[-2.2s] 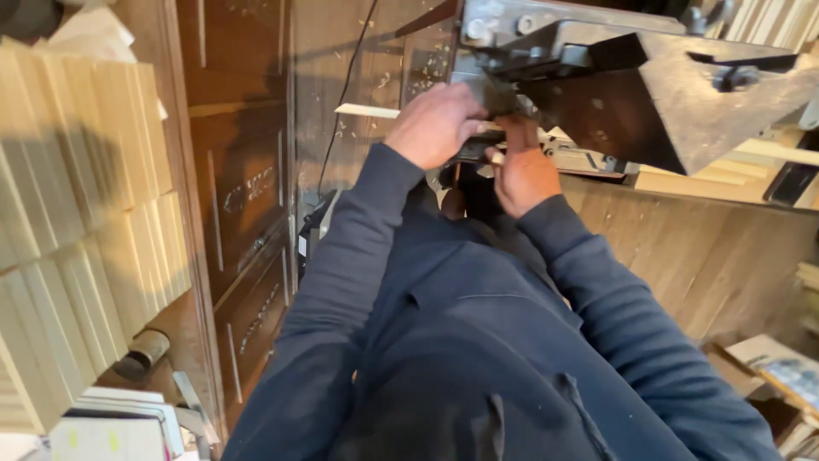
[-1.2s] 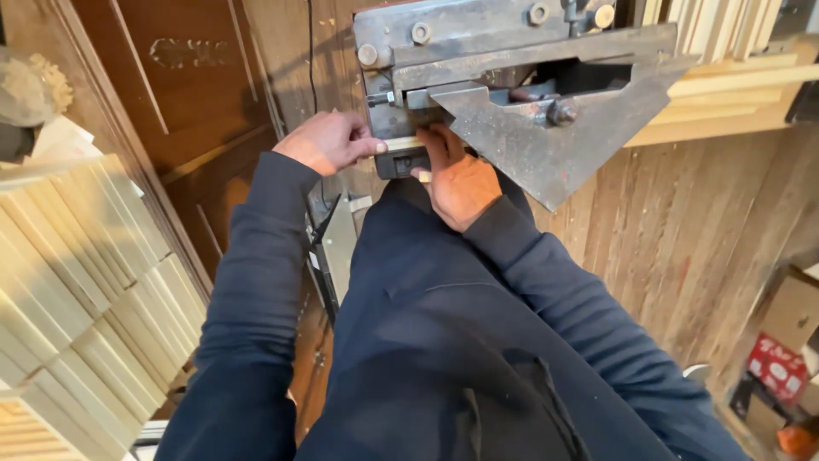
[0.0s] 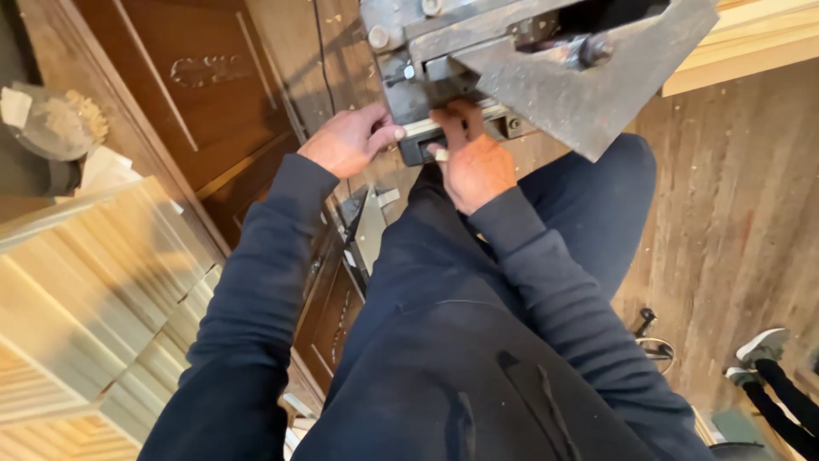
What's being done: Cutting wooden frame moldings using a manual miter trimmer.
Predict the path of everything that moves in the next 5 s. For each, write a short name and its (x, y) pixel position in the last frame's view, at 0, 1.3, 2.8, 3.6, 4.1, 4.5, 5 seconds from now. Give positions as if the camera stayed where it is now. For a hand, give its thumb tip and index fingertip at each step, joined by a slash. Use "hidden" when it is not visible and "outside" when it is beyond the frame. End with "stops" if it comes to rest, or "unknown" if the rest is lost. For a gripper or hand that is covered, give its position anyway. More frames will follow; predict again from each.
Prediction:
short mitered wooden molding strip: (412, 129) (411, 135) (405, 134) (252, 183) (293, 203) (274, 181) (315, 206)
short mitered wooden molding strip: hidden (412, 134) (406, 132) (260, 183) (296, 205) (278, 181) (323, 218)
left hand: (402, 129)/(383, 132) (373, 157)/(369, 146) (373, 154)/(373, 145) (291, 217)/(290, 219) (337, 221)/(345, 225) (299, 214)/(305, 218) (287, 232)/(280, 226)
right hand: (433, 151)/(437, 116) (437, 157)/(438, 121) (442, 153)/(442, 122) (452, 157)/(444, 127) (444, 156)/(445, 143) (451, 160)/(447, 147) (456, 157)/(457, 145)

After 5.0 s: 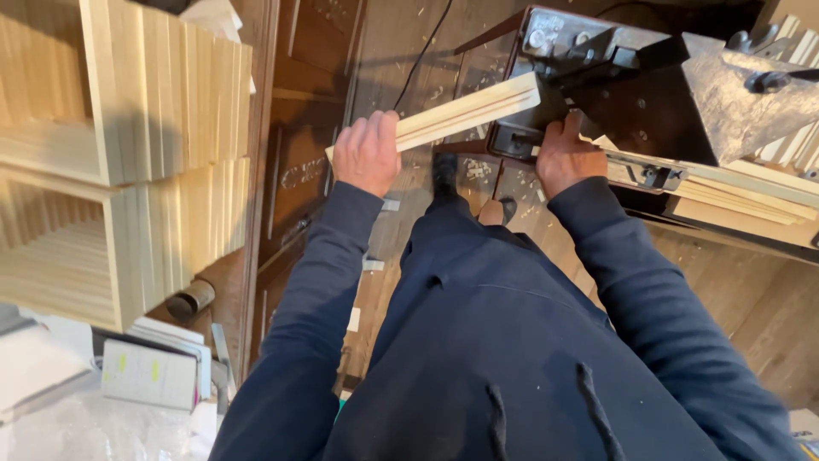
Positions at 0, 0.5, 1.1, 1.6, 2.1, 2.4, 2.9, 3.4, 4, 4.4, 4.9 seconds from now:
short mitered wooden molding strip: (433, 118) (416, 121) (423, 118) (430, 122) (595, 188) (645, 205) (714, 218) (778, 231) (749, 183) (731, 171) (724, 157)
short mitered wooden molding strip: (438, 129) (427, 137) (437, 132) (444, 139) (640, 199) outside (741, 187) (741, 187) hidden hidden hidden
long wooden molding strip: (768, 177) (768, 177) (768, 177) (768, 177) (768, 177) (768, 177) (768, 177) (768, 177) (778, 190) (784, 183) (807, 178)
left hand: (390, 132)/(392, 120) (419, 173)/(412, 186) (425, 166)/(419, 176) (427, 175)/(424, 185) (559, 232)/(574, 220) (609, 241)/(603, 237) (698, 253)/(685, 251) (748, 253)/(728, 242) (707, 182)/(719, 158) (691, 172)/(690, 159) (683, 169)/(683, 142)
right hand: (552, 143)/(558, 134) (550, 140)/(552, 131) (528, 140)/(532, 133) (518, 132)/(524, 128) (570, 223)/(564, 210) outside (720, 197)/(700, 203) (804, 184)/(787, 188) (772, 176)/(754, 162) (763, 179)/(749, 175) (757, 169)/(746, 163)

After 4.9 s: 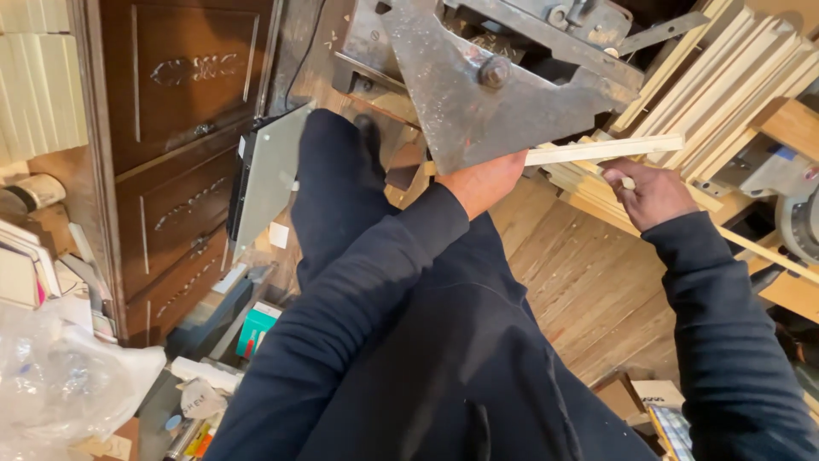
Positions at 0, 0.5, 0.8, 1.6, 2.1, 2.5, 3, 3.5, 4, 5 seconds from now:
short mitered wooden molding strip: (557, 154) (562, 146) (564, 146) (558, 147) (559, 147) (561, 146) (563, 144) (563, 168) (456, 210) (264, 86)
long wooden molding strip: (678, 209) (692, 210) (697, 210) (693, 206) (691, 208) (692, 207) (698, 206) (702, 204) (673, 247) (496, 238)
left hand: (513, 155)/(522, 124) (512, 148)/(522, 127) (526, 140)/(531, 128) (522, 147)/(531, 135) (520, 146)/(519, 129) (521, 146)/(518, 128) (523, 142)/(517, 129) (521, 158)/(519, 144) (415, 195)/(414, 187) (266, 169)/(258, 149)
right hand: (611, 181)/(607, 172) (607, 172)/(606, 166) (610, 169)/(607, 165) (608, 169)/(605, 165) (607, 170)/(605, 165) (608, 169)/(607, 163) (610, 167)/(608, 162) (617, 173)/(618, 161) (621, 237)/(623, 223) (430, 233)/(429, 219)

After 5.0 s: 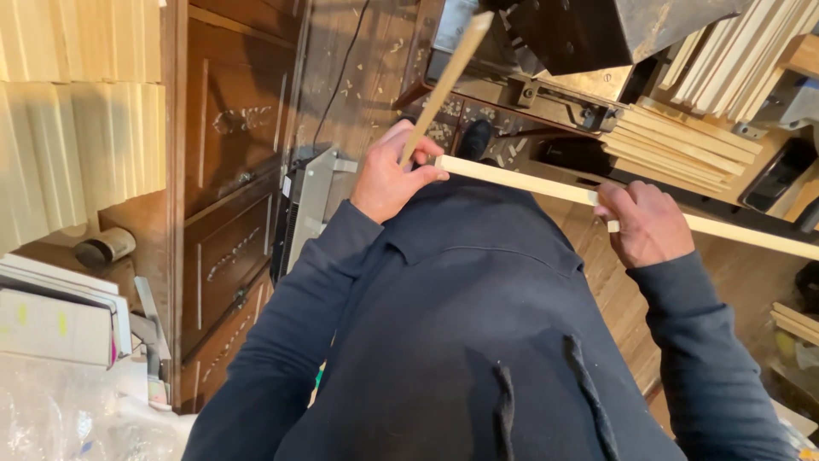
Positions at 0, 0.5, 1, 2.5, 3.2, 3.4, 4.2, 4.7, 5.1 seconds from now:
short mitered wooden molding strip: (444, 90) (444, 103) (493, 155) outside outside outside outside outside (420, 27)
long wooden molding strip: (640, 209) (636, 216) (638, 230) (605, 120) (614, 91) (617, 86) (612, 80) (604, 78) (601, 77)
left hand: (443, 173)/(435, 154) (438, 168)/(429, 147) (449, 169)/(447, 149) (344, 33)/(335, 20) (358, 12)/(350, 2) (359, 14)/(347, 3) (305, 24)/(312, 30) (322, 13)/outside (401, 26)/(419, 13)
right hand: (602, 209)/(603, 194) (595, 213)/(594, 195) (574, 211)/(576, 199) (605, 136)/(602, 127) (620, 109)/(622, 102) (625, 103)/(618, 84) (575, 84)/(566, 49) (582, 80)/(569, 46) (579, 84)/(572, 46)

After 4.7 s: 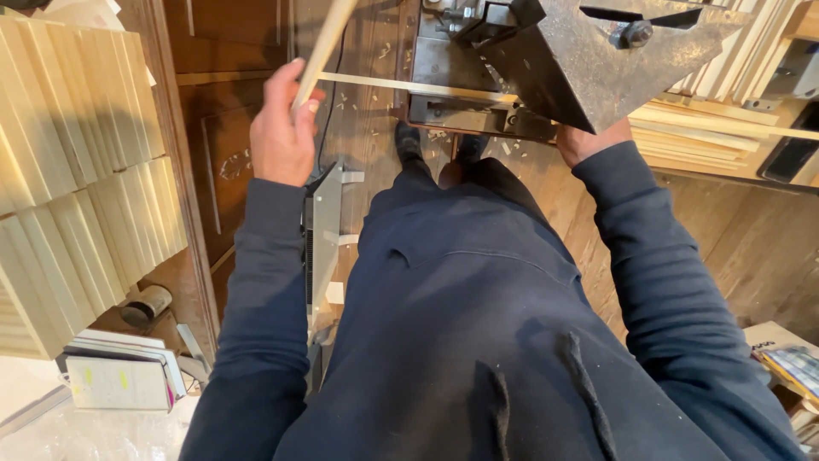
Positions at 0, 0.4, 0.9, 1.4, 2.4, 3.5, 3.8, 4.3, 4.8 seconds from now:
short mitered wooden molding strip: (324, 49) (403, 88) (411, 90) (412, 88) (365, 92) (383, 97) (385, 93) (388, 93) (379, 85)
long wooden molding strip: (589, 108) (585, 111) (613, 111) (626, 110) (504, 126) (516, 130) (519, 128) (539, 125) (580, 117)
left hand: (309, 102)/(303, 74) (384, 91)/(400, 76) (384, 94)/(402, 84) (385, 90)/(400, 80) (284, 99)/(279, 71) (321, 91)/(317, 81) (325, 88)/(321, 78) (226, 103)/(225, 79) (459, 81)/(468, 77)
right hand: (567, 110)/(550, 82) (566, 114)/(552, 80) (562, 118)/(556, 84) (529, 155)/(520, 123) (466, 140)/(435, 103) (477, 133)/(448, 105) (475, 132)/(445, 102) (477, 130)/(454, 99) (482, 123)/(473, 101)

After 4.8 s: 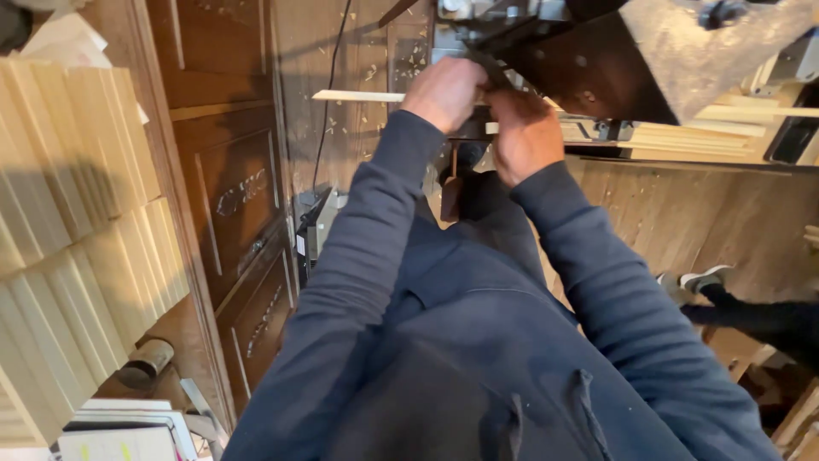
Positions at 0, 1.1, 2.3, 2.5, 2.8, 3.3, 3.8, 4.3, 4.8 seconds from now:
short mitered wooden molding strip: (394, 97) (417, 94) (427, 89) (422, 90) (420, 89) (419, 88) (415, 87) stops
long wooden molding strip: (601, 115) (668, 95) (614, 90) (612, 90) stops
left hand: (474, 88)/(482, 84) (474, 87)/(480, 87) (466, 65)/(460, 50) (465, 63)/(455, 51) (463, 60)/(455, 45) (466, 71)/(462, 59) (458, 62)/(465, 63) (472, 80)/(471, 72) (464, 84)/(474, 73)
right hand: (503, 128)/(494, 107) (530, 190)/(523, 183) (509, 149)/(518, 89) (498, 142)/(512, 89) (492, 142)/(509, 88) (496, 145)/(508, 86) (496, 144)/(508, 89) (498, 149)/(510, 84) (504, 143)/(517, 89)

